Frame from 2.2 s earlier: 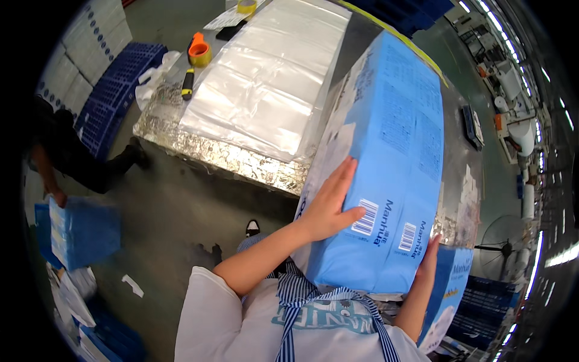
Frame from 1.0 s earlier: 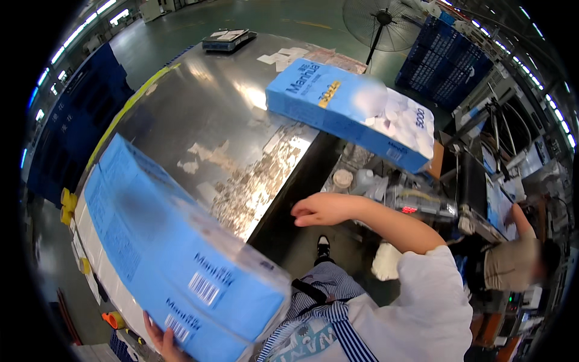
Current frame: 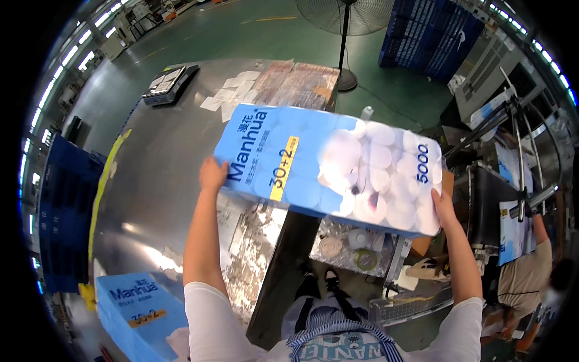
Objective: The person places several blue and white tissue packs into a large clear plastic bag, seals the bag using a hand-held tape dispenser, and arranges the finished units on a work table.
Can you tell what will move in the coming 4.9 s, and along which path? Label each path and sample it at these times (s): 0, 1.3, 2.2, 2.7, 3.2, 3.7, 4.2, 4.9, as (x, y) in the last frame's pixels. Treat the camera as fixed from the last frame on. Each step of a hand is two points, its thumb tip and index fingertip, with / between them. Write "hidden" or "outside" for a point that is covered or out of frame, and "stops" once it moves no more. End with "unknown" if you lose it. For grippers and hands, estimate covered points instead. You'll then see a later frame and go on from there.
blue and white tissue pack: (145, 321) (145, 321) (145, 321) (145, 321) (145, 321) (145, 321) (191, 352) (168, 349)
blue and white tissue pack: (330, 170) (214, 242) (252, 265) (247, 257) (201, 288) (194, 290) (190, 312) (165, 312)
left hand: (225, 163)/(213, 157) (253, 309)/(232, 310) (290, 339)/(294, 336) (283, 330)/(298, 322) outside outside outside outside
right hand: (433, 190)/(431, 192) (282, 250)/(281, 232) (309, 263)/(321, 245) (258, 219)/(272, 211) (238, 264)/(238, 266) (227, 297)/(226, 295) (223, 304)/(228, 307) (225, 288)/(224, 267)

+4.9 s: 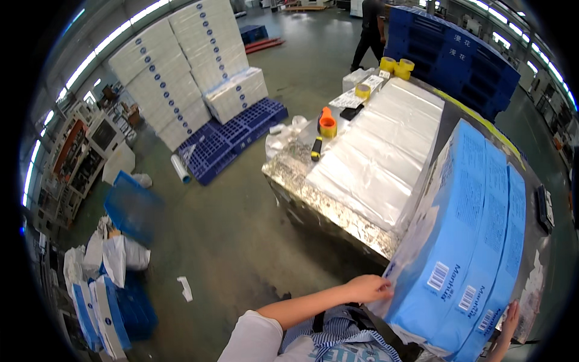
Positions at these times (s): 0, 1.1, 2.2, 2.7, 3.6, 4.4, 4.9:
large clear plastic bag: (380, 149) (381, 134) (376, 121) (367, 144) (350, 173) (303, 260) (199, 296)
left hand: (392, 292)/(389, 285) (381, 207)/(380, 206) (339, 179)/(342, 176) (311, 144)/(307, 133) (284, 177)/(289, 177) (207, 291)/(207, 292) (176, 309)/(176, 307)
right hand: (512, 303)/(511, 299) (476, 316)/(482, 318) (383, 189)/(382, 191) (409, 203)/(412, 205) (377, 257)/(379, 257) (311, 344)/(311, 348) (277, 299)/(283, 303)

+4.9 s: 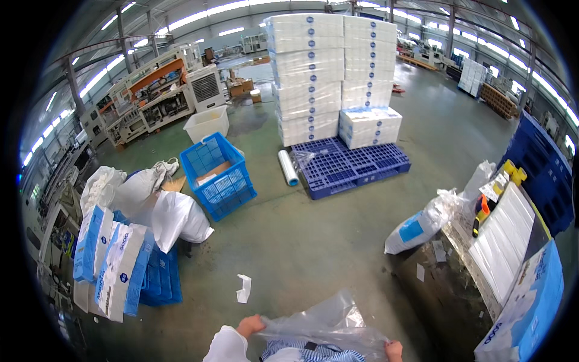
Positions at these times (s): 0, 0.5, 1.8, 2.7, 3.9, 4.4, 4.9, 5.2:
large clear plastic bag: (326, 326) (375, 285) (386, 250) outside outside outside outside outside
left hand: (264, 325)/(259, 320) (312, 254)/(312, 257) (292, 316)/(291, 312) (426, 306)/(430, 316) (458, 324)/(458, 329) (477, 315)/(476, 318) (481, 333)/(478, 332) (487, 336)/(483, 337)
right hand: (385, 342)/(386, 346) (447, 254)/(451, 256) (406, 346)/(407, 344) unknown

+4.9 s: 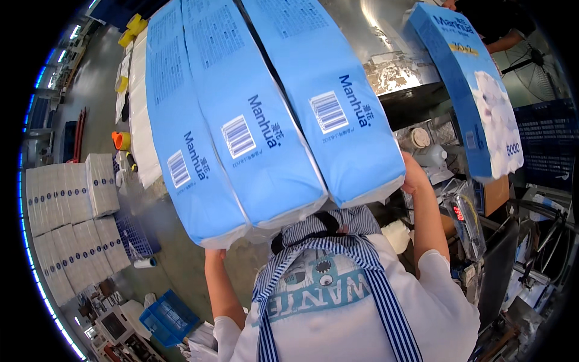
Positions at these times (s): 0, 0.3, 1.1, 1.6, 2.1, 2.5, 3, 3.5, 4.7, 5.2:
blue and white tissue pack: (176, 122) (176, 122) (176, 122) (176, 122) (176, 122) (186, 105) (185, 91) (174, 95) (198, 117) (174, 139)
blue and white tissue pack: (233, 100) (233, 100) (233, 100) (233, 100) (233, 100) (239, 72) (238, 60) (225, 57) (245, 61) (234, 100)
blue and white tissue pack: (321, 81) (321, 81) (321, 81) (321, 81) (321, 81) (305, 44) (303, 36) (289, 27) (306, 29) (317, 97)
large clear plastic bag: (294, 222) (290, 222) (299, 216) (303, 212) (283, 182) (275, 134) (278, 138) (269, 136) (289, 117) (253, 169)
left hand: (214, 216)/(217, 209) (215, 216)/(222, 210) (206, 228)/(202, 216) (203, 230)/(204, 227) (172, 191)/(182, 193) (169, 120)/(177, 118) (190, 137)/(197, 131) (166, 136)/(171, 134) (177, 128)/(182, 130) (163, 112)/(169, 113)
right hand: (383, 158)/(377, 149) (387, 157)/(384, 146) (395, 150)/(392, 124) (408, 140)/(405, 143) (387, 84)/(383, 90) (344, 26)/(341, 33) (342, 77)/(336, 73) (345, 39)/(343, 41) (345, 17)/(344, 18) (374, 84)/(367, 84)

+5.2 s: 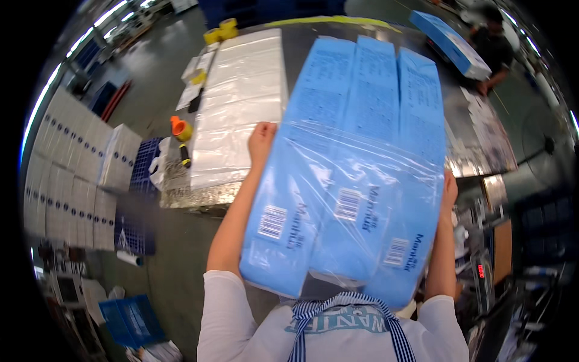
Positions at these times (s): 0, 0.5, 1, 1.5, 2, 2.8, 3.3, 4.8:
blue and white tissue pack: (297, 154) (305, 171) (312, 169) (313, 167) (302, 176) (307, 182) (300, 193) (304, 283)
blue and white tissue pack: (365, 149) (368, 165) (368, 162) (370, 164) (363, 156) (366, 167) (366, 178) (343, 262)
blue and white tissue pack: (418, 172) (424, 175) (421, 172) (420, 170) (416, 154) (420, 170) (423, 178) (379, 270)
large clear plastic bag: (344, 213) (364, 226) (369, 211) (373, 225) (366, 219) (367, 231) (364, 255) (312, 236)
left hand: (276, 124)/(278, 129) (260, 150)/(261, 153) (380, 163)/(376, 135) (350, 192)/(343, 169) (288, 166)/(295, 182) (285, 166)/(293, 170) (283, 186)/(289, 187) (295, 284)/(299, 283)
right hand: (448, 173)/(441, 172) (443, 134)/(441, 141) (427, 116)/(426, 125) (437, 137)/(432, 143) (435, 139)/(419, 149) (428, 151)/(422, 151) (440, 171)/(434, 170) (380, 280)/(379, 282)

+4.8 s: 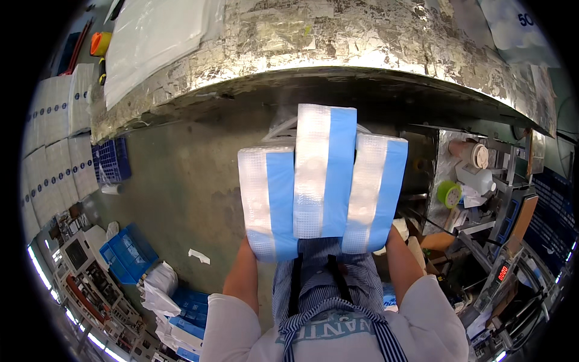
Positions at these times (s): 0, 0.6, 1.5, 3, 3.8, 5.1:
blue and white tissue pack: (269, 204) (268, 199) (273, 202) (279, 151) (282, 138) (149, 237)
blue and white tissue pack: (325, 172) (323, 168) (327, 169) (330, 143) (328, 135) (144, 233)
blue and white tissue pack: (375, 193) (375, 183) (379, 184) (383, 145) (376, 132) (141, 238)
large clear plastic bag: (282, 132) (280, 127) (279, 129) (319, 155) (328, 141) (146, 235)
left hand: (261, 201)/(268, 198) (248, 224)/(247, 220) (254, 156)/(257, 157) (240, 189)/(242, 188) (257, 176)/(254, 181) (158, 249)/(167, 249)
right hand: (374, 202)/(372, 205) (395, 203)/(388, 201) (400, 140)/(391, 139) (427, 168)/(407, 171) (404, 128)/(409, 137) (140, 242)/(151, 240)

